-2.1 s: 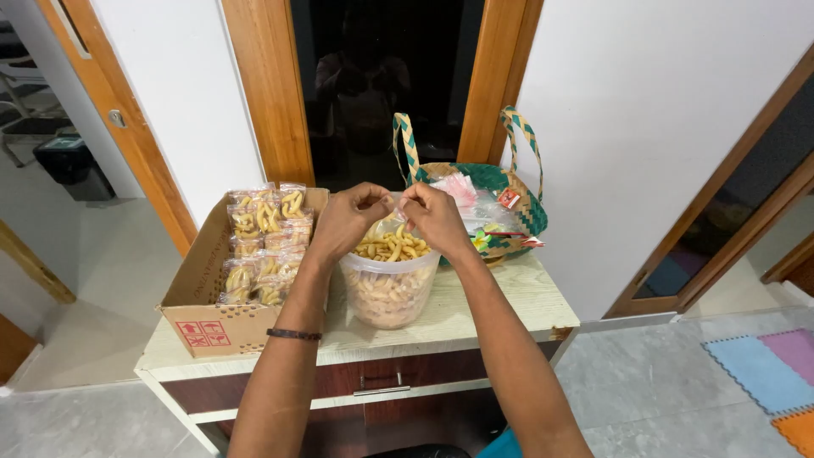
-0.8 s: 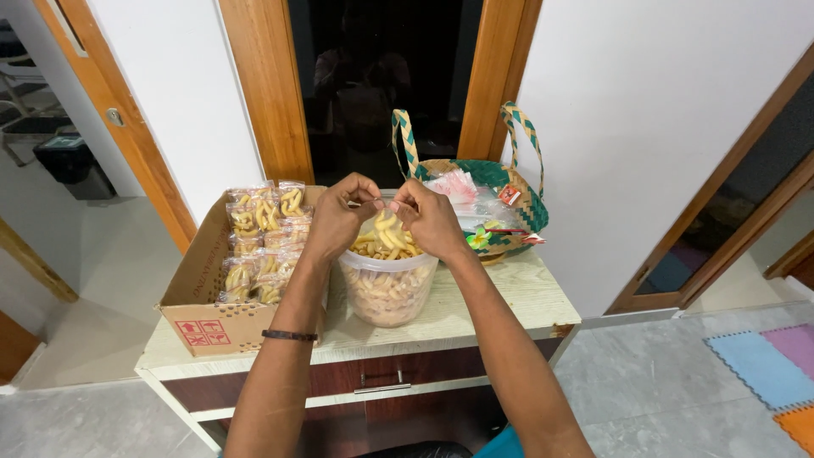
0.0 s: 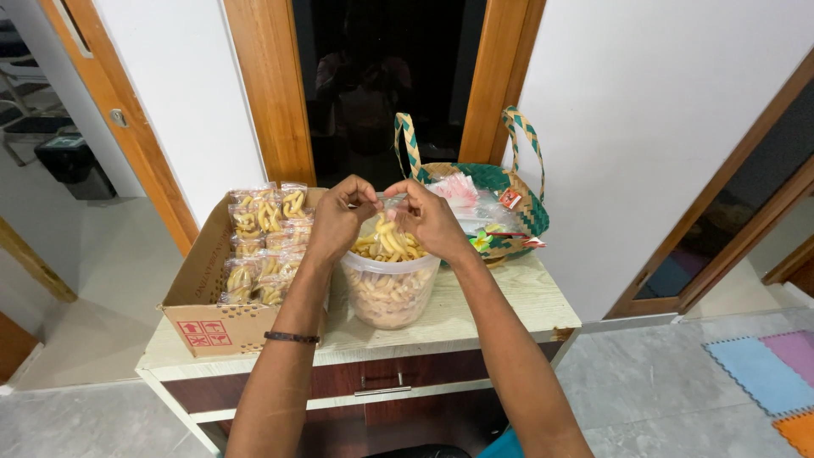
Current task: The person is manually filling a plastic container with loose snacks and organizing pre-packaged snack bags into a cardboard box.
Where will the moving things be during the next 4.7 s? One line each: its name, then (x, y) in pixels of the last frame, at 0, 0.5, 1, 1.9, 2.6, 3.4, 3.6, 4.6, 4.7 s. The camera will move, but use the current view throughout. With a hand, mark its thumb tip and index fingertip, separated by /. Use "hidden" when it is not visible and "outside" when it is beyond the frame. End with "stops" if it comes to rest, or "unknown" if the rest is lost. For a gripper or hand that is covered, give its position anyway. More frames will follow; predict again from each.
small clear bag of yellow snacks: (389, 229) (388, 227) (391, 225) (396, 228) (389, 212) (294, 184) (283, 197) (296, 215) (296, 215)
left hand: (381, 205)/(377, 197) (380, 202)/(373, 195) (389, 208)/(383, 188) (387, 223)/(389, 198) (378, 202)/(373, 188) (286, 161)/(287, 166) (263, 181)/(267, 176) (289, 196)/(294, 201) (290, 194)/(292, 195)
right hand: (386, 215)/(382, 194) (387, 220)/(391, 219) (388, 204)/(391, 210) (393, 224)/(399, 202) (386, 230)/(381, 185) (382, 231)/(374, 205) (385, 232)/(377, 209) (383, 231)/(374, 215) (383, 233)/(374, 215)

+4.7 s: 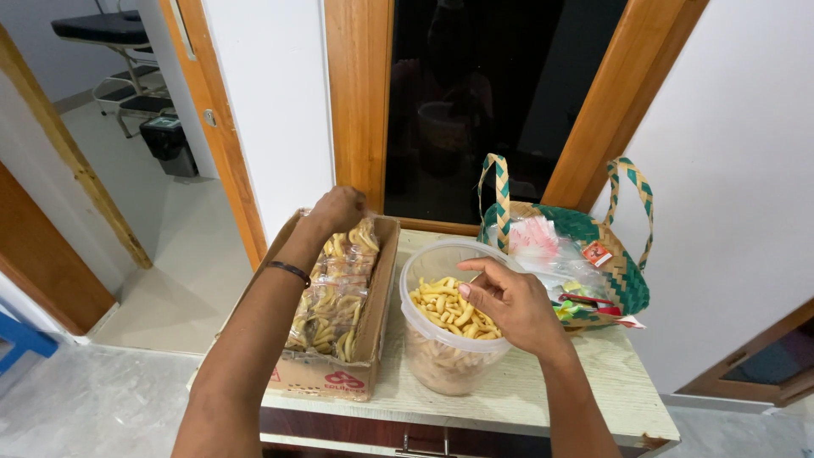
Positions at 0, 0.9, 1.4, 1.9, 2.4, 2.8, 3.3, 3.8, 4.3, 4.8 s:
left hand: (362, 215)/(363, 215) (354, 210)/(368, 204) (347, 222)/(366, 214) (347, 218)/(360, 209) (305, 230)/(306, 224) (307, 231)/(305, 228) (302, 226)/(300, 218) (312, 231)/(307, 213) (320, 227)/(317, 212) (319, 232)/(320, 225)

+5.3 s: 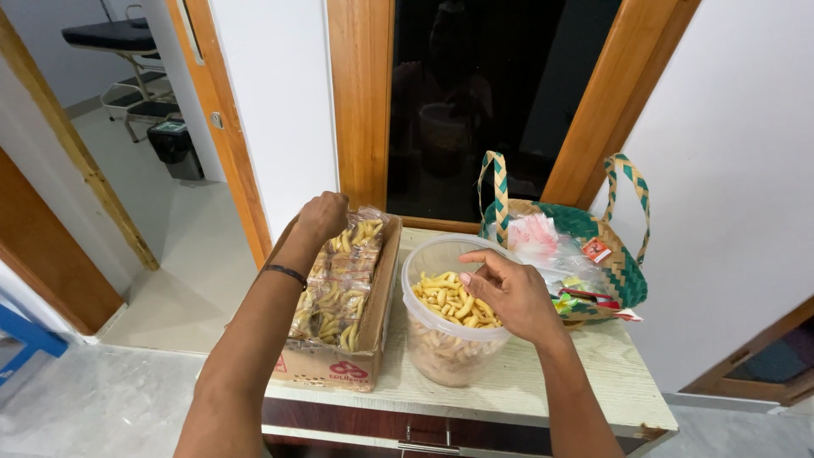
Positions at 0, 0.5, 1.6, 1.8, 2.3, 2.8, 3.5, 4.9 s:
left hand: (339, 219)/(341, 213) (340, 224)/(347, 205) (444, 225)/(452, 210) (497, 261)/(504, 246) (509, 289)/(502, 274) (514, 281)/(500, 275) (518, 282)/(503, 281) (494, 260)/(482, 265)
right hand: (466, 280)/(458, 261) (467, 279)/(458, 259) (498, 259)/(486, 246) (509, 267)/(499, 259) (594, 222)/(588, 218) (569, 252)/(578, 253) (585, 244)/(575, 249) (500, 269)/(501, 256)

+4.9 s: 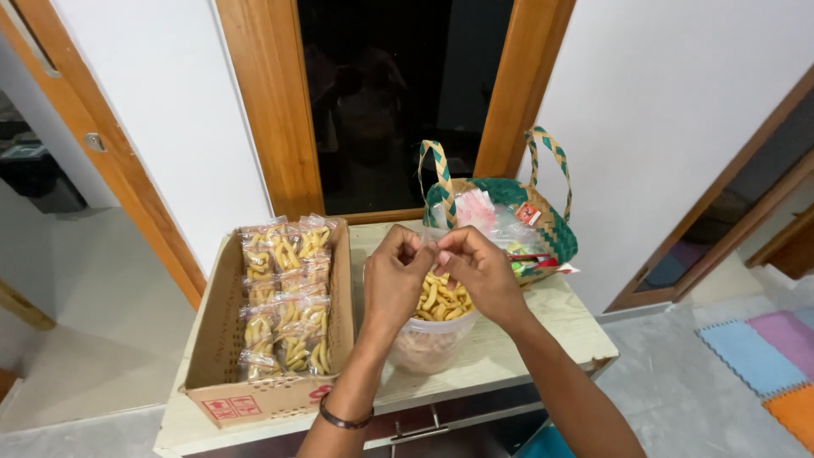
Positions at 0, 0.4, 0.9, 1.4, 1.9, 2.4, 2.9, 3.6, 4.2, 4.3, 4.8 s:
small clear zip bag: (432, 244) (434, 249) (433, 255) (428, 257) (435, 265) (428, 269) (428, 270) (413, 274) (425, 255) (428, 251) (421, 262)
left hand: (433, 248)/(423, 256) (435, 249)/(438, 263) (425, 247)/(429, 255) (423, 243)/(429, 255) (432, 256)/(432, 261) (420, 262)/(423, 271) (416, 264)/(421, 273) (404, 254)/(415, 262) (428, 280)/(427, 229) (420, 271)/(421, 230) (415, 263)/(423, 244)
right hand: (440, 256)/(439, 242) (438, 251)/(432, 253) (438, 259)/(437, 244) (430, 250)/(423, 250) (431, 257)/(429, 259) (431, 263)/(428, 263) (435, 264)/(433, 255) (429, 280)/(421, 284) (445, 261)/(425, 239) (447, 260)/(428, 238) (424, 260)/(421, 245)

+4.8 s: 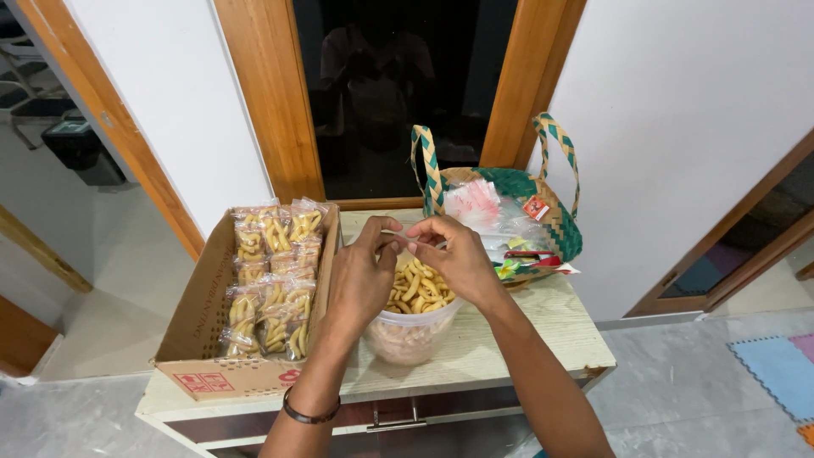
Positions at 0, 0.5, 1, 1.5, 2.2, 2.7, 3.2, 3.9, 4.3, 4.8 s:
small clear zip bag: (402, 249) (401, 254) (403, 258) (403, 267) (405, 265) (400, 260) (401, 260) (405, 258) stops
left hand: (394, 250)/(404, 232) (390, 254)/(402, 236) (397, 251)/(405, 238) (394, 255)/(406, 242) (397, 256)/(409, 243) (392, 255)/(404, 239) (393, 253)/(404, 239) (397, 255)/(410, 241) (421, 282)/(423, 234) (426, 283)/(422, 232)
right hand: (406, 248)/(405, 232) (395, 264)/(400, 254) (397, 263)/(403, 254) (411, 252)/(406, 248) (410, 257)/(409, 250) (407, 255)/(402, 254) (417, 259)/(408, 248) (410, 263)/(412, 236) (425, 253)/(428, 234) (419, 252)/(429, 234)

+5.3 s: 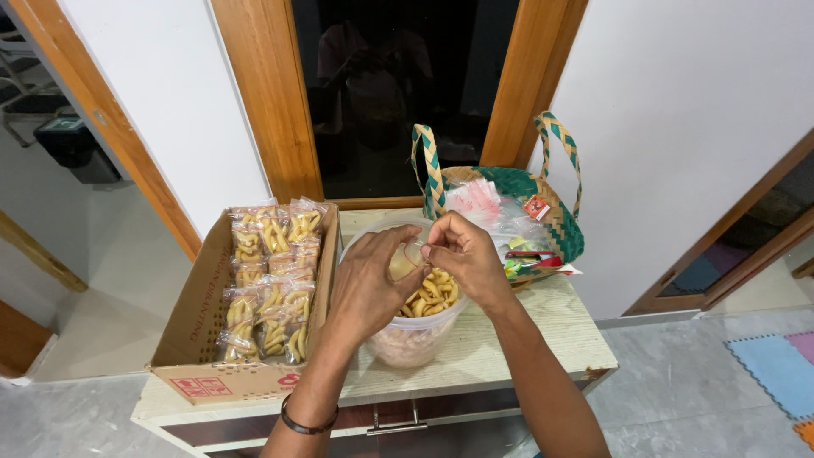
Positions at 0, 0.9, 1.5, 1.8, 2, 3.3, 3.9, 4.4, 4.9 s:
small clear zip bag: (408, 257) (384, 224) (382, 230) (382, 231) (381, 231) (381, 232) (391, 234) stops
curved yellow snack piece: hidden hidden hidden hidden hidden (416, 216) (412, 215) (408, 220) (401, 234)
left hand: (422, 277)/(418, 232) (408, 230)/(392, 197) (408, 233)/(388, 205) (409, 234)/(389, 205) (407, 233)/(388, 205) (408, 236)/(384, 200) (416, 245)/(397, 202) stops
right hand: (419, 252)/(426, 240) (413, 260)/(404, 233) (427, 281)/(422, 277) (419, 274)/(413, 265) (409, 265)/(410, 260) (432, 213)/(429, 194) (431, 205)/(429, 188) (420, 210)/(420, 206) (409, 220)/(406, 217)

